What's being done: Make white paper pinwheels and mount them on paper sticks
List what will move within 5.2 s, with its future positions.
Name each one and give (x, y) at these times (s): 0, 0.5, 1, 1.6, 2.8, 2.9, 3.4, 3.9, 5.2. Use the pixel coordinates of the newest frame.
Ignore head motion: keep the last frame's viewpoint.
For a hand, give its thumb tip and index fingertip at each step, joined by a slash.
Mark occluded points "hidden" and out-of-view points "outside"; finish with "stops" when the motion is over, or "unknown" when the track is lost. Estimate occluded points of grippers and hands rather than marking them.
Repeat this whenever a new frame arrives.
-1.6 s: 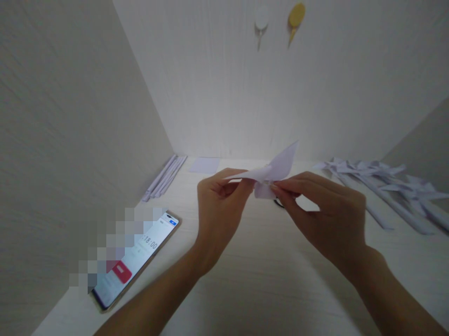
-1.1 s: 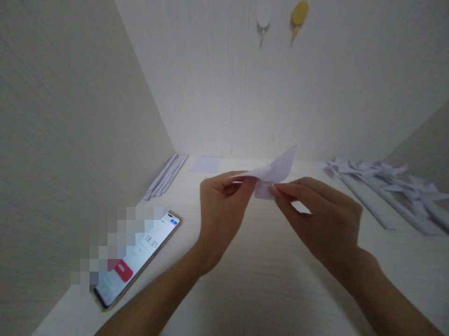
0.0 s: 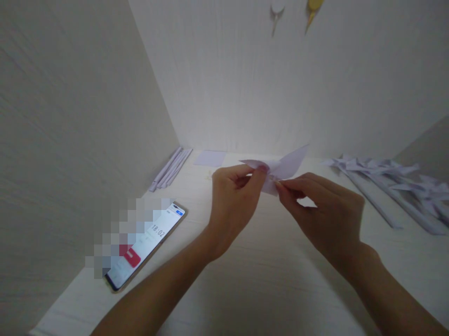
white paper pinwheel head: (274, 170) (272, 169) (274, 170) (275, 170) (278, 173) (278, 174) (279, 173) (275, 179) (278, 183)
left hand: (265, 168)/(265, 193) (262, 166)/(262, 191) (266, 167)/(263, 196) (268, 167)/(269, 195) (273, 171)/(273, 193) (273, 171)/(275, 193) (272, 179)/(288, 173) (265, 183)/(279, 186) (267, 187)/(280, 192)
right hand: (281, 186)/(281, 193) (281, 185)/(281, 192) (284, 182)/(283, 191) (281, 180)/(285, 191) (282, 182)/(286, 193) (281, 182)/(285, 195) (286, 179)/(285, 179) (293, 179)/(289, 175) (289, 181)/(281, 175)

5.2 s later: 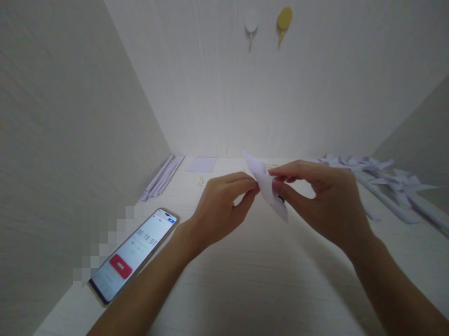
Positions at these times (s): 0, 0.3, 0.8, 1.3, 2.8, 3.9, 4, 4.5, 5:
left hand: (256, 190)/(268, 193) (255, 189)/(268, 192) (255, 188)/(264, 194) (262, 188)/(272, 194) (250, 195)/(257, 203) (253, 190)/(248, 201) (253, 189)/(247, 201) (247, 191)/(253, 201) (251, 194)/(252, 203)
right hand: (275, 182)/(268, 177) (272, 188)/(265, 178) (275, 189)/(266, 178) (276, 186)/(266, 178) (278, 185)/(273, 185) (279, 183)/(269, 186) (280, 182)/(270, 185) (272, 190)/(266, 194) (271, 191)/(266, 197)

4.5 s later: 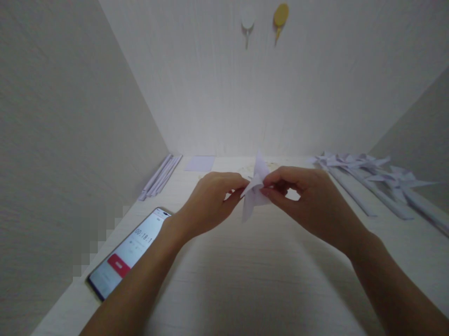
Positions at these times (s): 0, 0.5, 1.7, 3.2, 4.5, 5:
white paper pinwheel head: (255, 188) (257, 190) (253, 189) (240, 167) (250, 242) (251, 243)
left hand: (243, 190)/(249, 200) (248, 193)/(248, 202) (248, 192)/(251, 200) (243, 175)/(244, 185) (246, 235)/(251, 238) (245, 230)/(247, 236)
right hand: (268, 189)/(262, 192) (267, 190)/(263, 195) (266, 189)/(259, 195) (301, 161)/(295, 163) (250, 253)/(248, 242) (251, 254)/(250, 246)

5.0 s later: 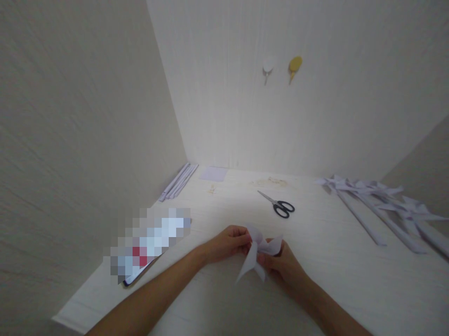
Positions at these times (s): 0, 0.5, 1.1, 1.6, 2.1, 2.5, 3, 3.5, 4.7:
white paper pinwheel head: (257, 250) (266, 240) (263, 240) (265, 238) (292, 216) (292, 216) (283, 224) (281, 224) (274, 233)
rolled white paper stick: hidden hidden hidden (195, 169) (258, 256) (253, 258) (230, 265) (222, 272) (224, 275)
left hand: (253, 237)/(253, 244) (244, 218)/(240, 221) (190, 178)/(189, 178) (198, 171)/(196, 174) (259, 262)/(263, 247) (261, 232)/(264, 233) (245, 216)/(252, 229) (260, 229)/(257, 233) (256, 227)/(261, 239)
right hand: (257, 260)/(256, 253) (267, 247)/(265, 236) (264, 247)/(256, 236) (267, 245)/(260, 235) (292, 222)/(294, 221) (291, 223)/(294, 223) (283, 228)/(282, 225) (282, 230)/(281, 226) (276, 236)/(272, 230)

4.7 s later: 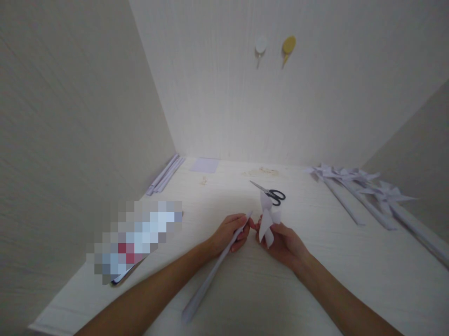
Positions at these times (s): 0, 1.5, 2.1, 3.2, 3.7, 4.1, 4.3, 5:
white paper pinwheel head: (267, 220) (263, 222) (260, 222) stops
left hand: (249, 216)/(255, 227) (253, 219)/(250, 230) (252, 218)/(251, 227) (252, 219)/(251, 231) (252, 222)/(253, 235) (254, 222)/(255, 237) (253, 222)/(250, 238) (255, 229)/(251, 240)
right hand: (269, 223)/(265, 218) (263, 228)/(257, 220) (258, 228)/(255, 218) (263, 226)/(258, 220) (261, 228)/(258, 223) (260, 226)/(258, 223) (259, 225)/(256, 221) (258, 225)/(256, 227)

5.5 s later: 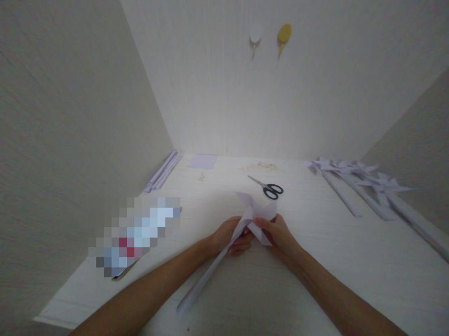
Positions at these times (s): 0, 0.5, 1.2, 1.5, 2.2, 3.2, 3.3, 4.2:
white paper pinwheel head: (255, 216) (254, 214) (255, 214) (255, 216) (281, 201) (237, 161) (234, 163) (228, 162)
rolled white paper stick: (215, 263) (214, 264) (215, 265) (214, 269) (240, 242) (242, 200) stops
left hand: (252, 220)/(247, 233) (249, 220)/(246, 230) (251, 219)/(247, 231) (252, 222)/(248, 234) (250, 243)/(245, 256) (246, 216)/(247, 218) (248, 217)/(249, 219) (251, 218)/(248, 221)
right hand: (252, 219)/(251, 219) (256, 220)/(249, 220) (254, 221)/(250, 220) (249, 220)/(249, 219) (275, 203)/(276, 200) (241, 234)/(254, 239) (243, 232)/(254, 239) (247, 228)/(247, 227)

